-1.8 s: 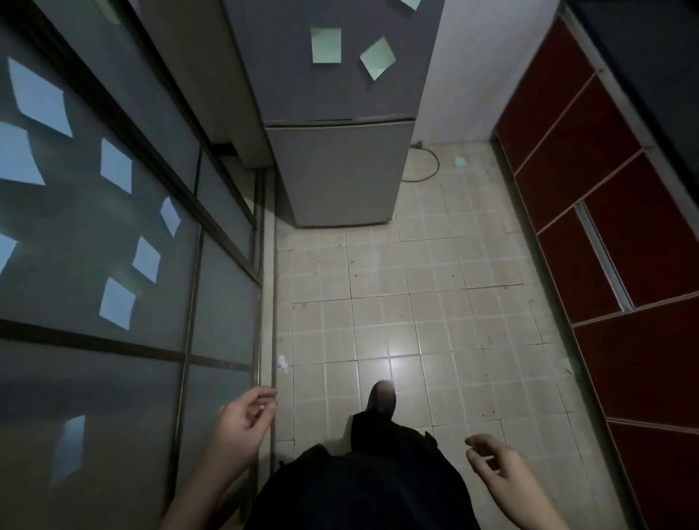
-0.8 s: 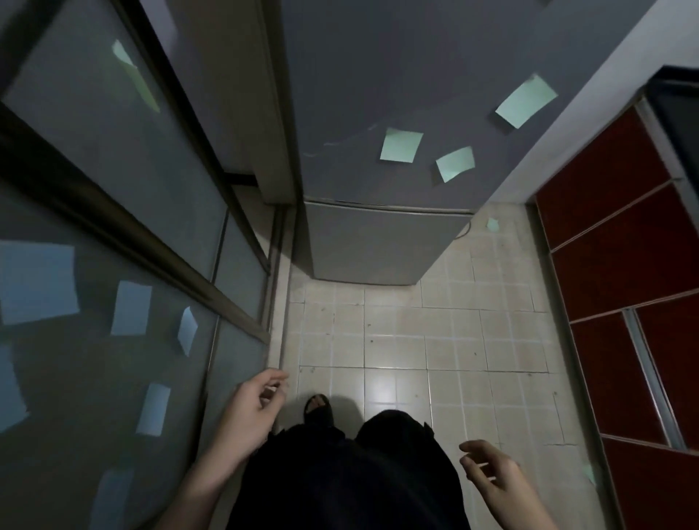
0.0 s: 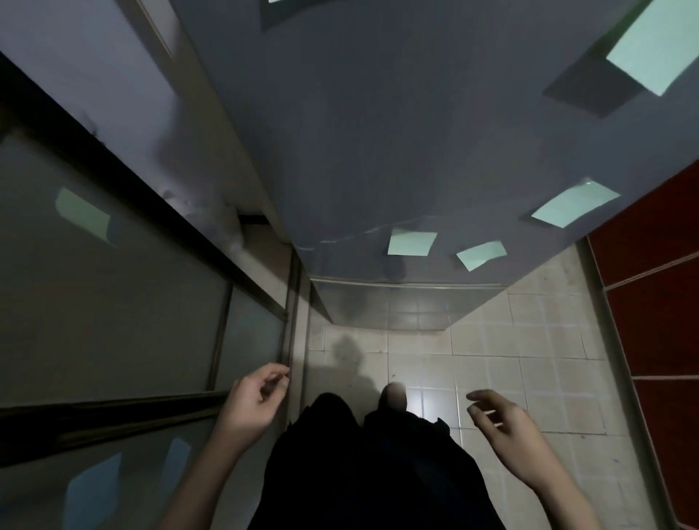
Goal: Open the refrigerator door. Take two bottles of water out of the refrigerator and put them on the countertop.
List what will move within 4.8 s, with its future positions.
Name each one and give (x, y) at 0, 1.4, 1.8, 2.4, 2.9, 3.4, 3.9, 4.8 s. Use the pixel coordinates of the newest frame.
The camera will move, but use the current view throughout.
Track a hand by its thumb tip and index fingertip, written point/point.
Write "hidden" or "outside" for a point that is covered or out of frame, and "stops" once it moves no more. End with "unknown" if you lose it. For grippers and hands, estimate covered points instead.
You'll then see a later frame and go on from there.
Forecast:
gray upper refrigerator door: (426, 120) (428, 119) (416, 162) (661, 270) outside stops
water bottle with blue cap: hidden hidden hidden hidden (583, 414) (583, 414) (583, 414) (609, 413)
white-capped water bottle with red and yellow label: hidden hidden hidden (416, 450) (416, 450) (416, 450) (416, 450) (694, 481)
left hand: (284, 384)/(289, 379) (319, 263)/(299, 246) (336, 367)/(321, 329) outside/(445, 507) outside (514, 483)/(523, 483) (620, 475)/(656, 420) (659, 454)/(667, 406)
right hand: (470, 414)/(464, 407) (447, 487)/(442, 474) outside outside outside outside outside (663, 453)/outside

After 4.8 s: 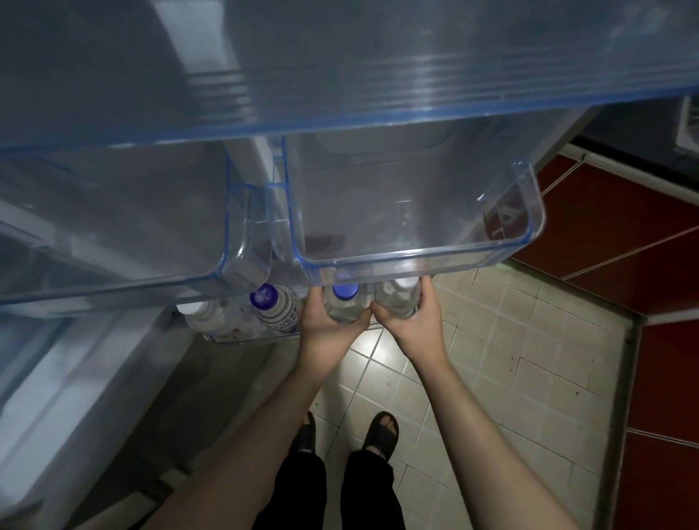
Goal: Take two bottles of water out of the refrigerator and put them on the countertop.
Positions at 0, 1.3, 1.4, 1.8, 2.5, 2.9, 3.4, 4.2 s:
water bottle with blue cap: (345, 302) (453, 480) (489, 496) outside outside outside outside outside
white-capped water bottle with red and yellow label: (400, 297) outside outside outside outside outside outside outside
left hand: (373, 308)/(340, 273) outside outside outside outside outside outside outside
right hand: (371, 306)/(397, 268) outside outside outside outside outside outside outside

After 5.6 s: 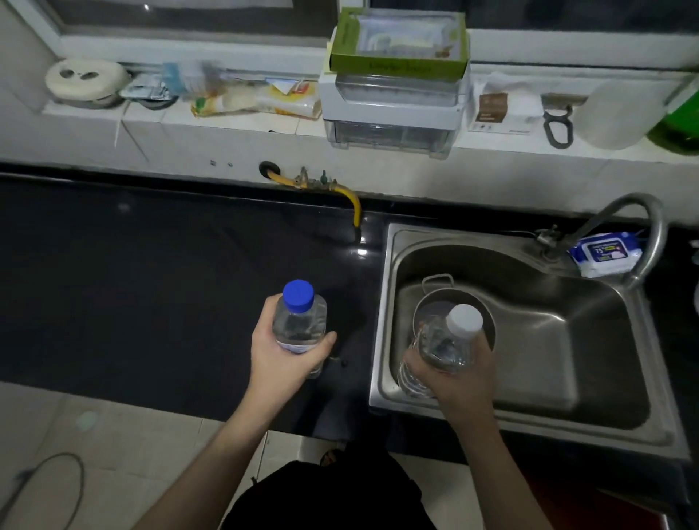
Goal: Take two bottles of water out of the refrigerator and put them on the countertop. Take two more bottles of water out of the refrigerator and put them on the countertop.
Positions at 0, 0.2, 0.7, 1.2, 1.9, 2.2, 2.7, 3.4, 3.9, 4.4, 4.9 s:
water bottle with blue cap: (300, 325) (295, 307) (231, 270) (201, 227) (257, 195) (265, 194) (266, 194) (271, 203) (271, 203) hidden hidden
white-capped water bottle with red and yellow label: (440, 349) (425, 326) (356, 299) (324, 257) (351, 214) (352, 211) (354, 212) (353, 217) (353, 217) hidden hidden
left hand: (332, 338)/(306, 306) (325, 318)/(298, 289) (255, 282)/(232, 249) (217, 238)/(203, 208) (275, 204)/(255, 179) (284, 202)/(264, 180) (284, 210)/(266, 179) (182, 295)/(192, 285) (264, 450)/(277, 451) outside outside
right hand: (404, 356)/(433, 327) (393, 334)/(417, 304) (317, 295)/(352, 273) (284, 245)/(323, 231) (325, 212)/(348, 194) (328, 210)/(346, 193) (324, 217)/(354, 193) (306, 361)/(314, 346) outside outside outside

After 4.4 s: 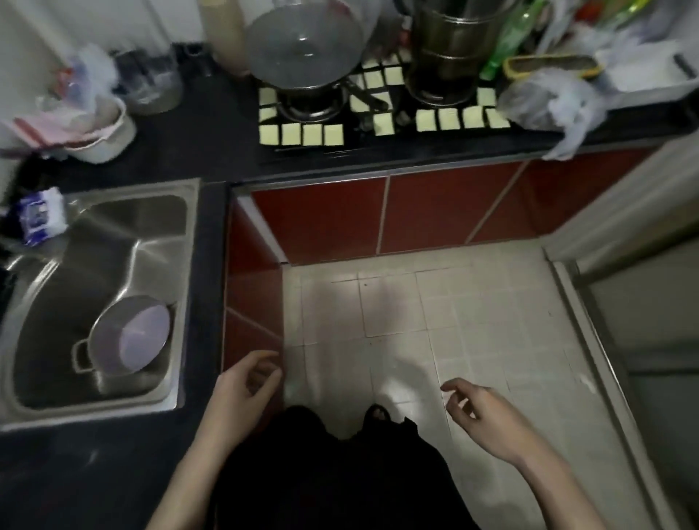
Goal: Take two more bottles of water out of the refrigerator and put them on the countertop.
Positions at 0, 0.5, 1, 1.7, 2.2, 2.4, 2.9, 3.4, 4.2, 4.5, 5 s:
left hand: (279, 379)/(284, 363) (339, 283)/(348, 274) (440, 225)/(451, 224) (570, 257)/(589, 262) outside outside outside outside outside outside outside
right hand: (446, 407)/(438, 395) (492, 347)/(487, 337) (446, 394)/(453, 386) (599, 437)/(608, 433) (675, 449)/(689, 448) (669, 432)/(682, 435) (650, 452)/(660, 459) outside outside outside outside

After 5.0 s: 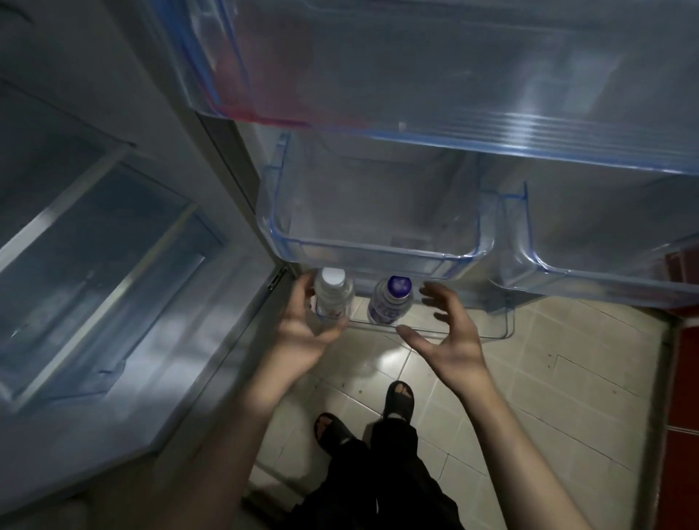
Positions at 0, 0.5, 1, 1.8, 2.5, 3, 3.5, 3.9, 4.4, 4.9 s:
water bottle with purple cap and label: (390, 301) (391, 300) (409, 290) (531, 405) outside outside outside outside outside outside
white-capped water bottle with pale label: (333, 294) (338, 293) (349, 289) (353, 360) (666, 486) outside outside outside outside outside
left hand: (345, 322)/(322, 273) (366, 301)/(336, 272) (371, 298)/(353, 273) (394, 389)/(367, 344) outside/(687, 481) outside outside outside outside outside
right hand: (396, 333)/(419, 292) (366, 323)/(374, 297) (388, 308)/(397, 291) (480, 421)/(508, 386) outside outside outside outside outside outside

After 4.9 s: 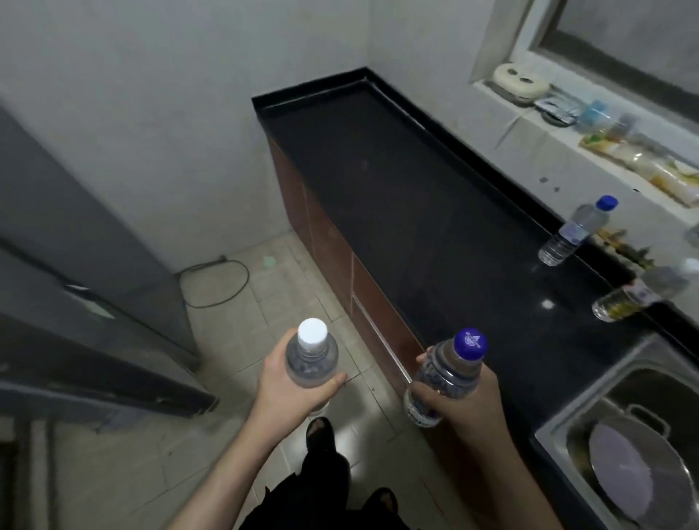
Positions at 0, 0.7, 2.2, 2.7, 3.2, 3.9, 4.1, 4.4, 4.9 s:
water bottle with purple cap and label: (443, 377) (355, 243) (299, 109) (313, 91) (336, 80) (344, 89) (359, 99) (393, 108) (435, 115)
white-capped water bottle with pale label: (312, 362) (254, 241) (243, 102) (260, 71) (293, 64) (331, 58) (343, 62) (369, 77) (405, 82)
left hand: (346, 381)/(323, 348) (282, 247)/(262, 223) (256, 106)/(247, 101) (270, 76)/(267, 71) (302, 71)/(300, 63) (333, 63)/(337, 59) (345, 67)/(350, 63) (372, 84)/(375, 75) (408, 89)/(408, 80)
right hand: (415, 392)/(428, 360) (334, 260)/(343, 238) (280, 111)/(298, 111) (295, 90)/(312, 93) (321, 76)/(337, 83) (332, 88)/(345, 89) (347, 98)/(359, 98) (381, 104)/(393, 110) (423, 108)/(436, 118)

